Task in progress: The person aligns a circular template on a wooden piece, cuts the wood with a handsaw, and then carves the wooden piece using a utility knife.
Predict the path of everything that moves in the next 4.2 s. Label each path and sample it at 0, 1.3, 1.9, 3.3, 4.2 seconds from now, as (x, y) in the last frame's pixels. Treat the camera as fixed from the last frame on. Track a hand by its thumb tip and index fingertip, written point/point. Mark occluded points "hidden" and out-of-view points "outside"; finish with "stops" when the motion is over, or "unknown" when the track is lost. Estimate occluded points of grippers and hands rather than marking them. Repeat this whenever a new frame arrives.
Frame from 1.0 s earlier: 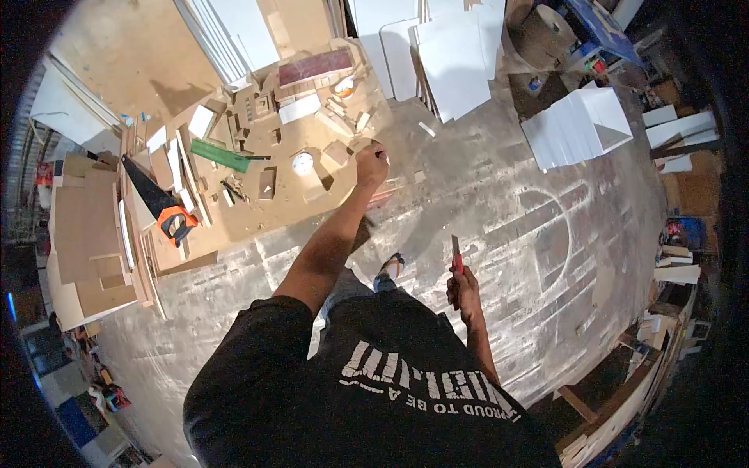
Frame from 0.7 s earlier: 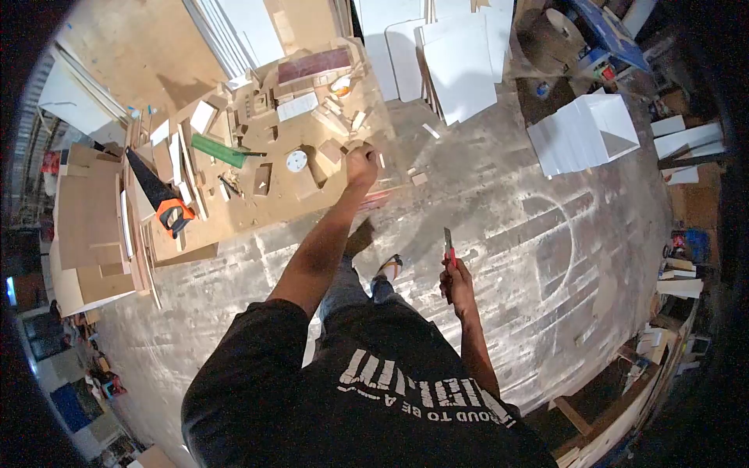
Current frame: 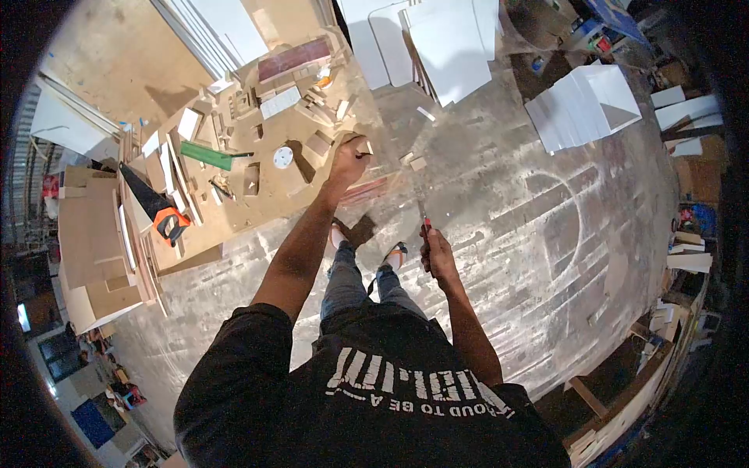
red utility knife: (426, 225) (384, 163) (381, 164) (382, 165) (390, 181)
left hand: (370, 157)/(366, 138) (364, 147)/(370, 145) stops
right hand: (432, 229)/(421, 235) (385, 171)/(389, 166) (382, 176)/(390, 171) (386, 180)/(392, 174) (390, 201)/(397, 192)

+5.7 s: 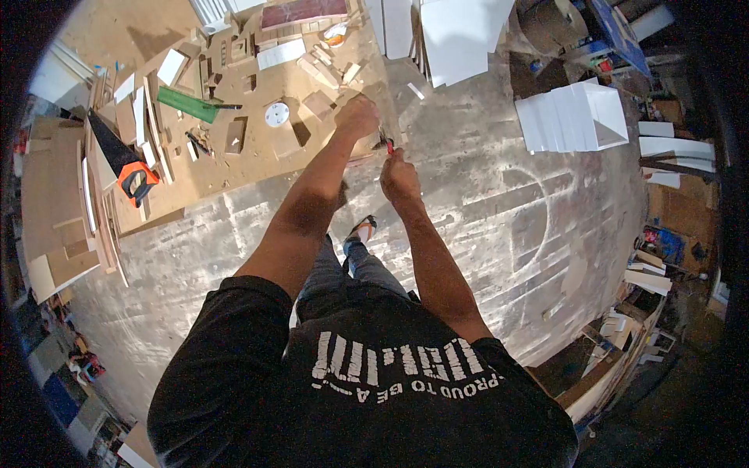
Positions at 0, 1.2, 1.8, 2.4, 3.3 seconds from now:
red utility knife: (390, 147) (403, 157) (391, 145) (390, 147) (394, 160)
left hand: (368, 111)/(365, 113) (380, 125)/(365, 105) stops
right hand: (389, 158)/(397, 158) (403, 172)/(410, 172) (387, 160)/(396, 157) (388, 164)/(399, 158) (393, 171)/(400, 171)

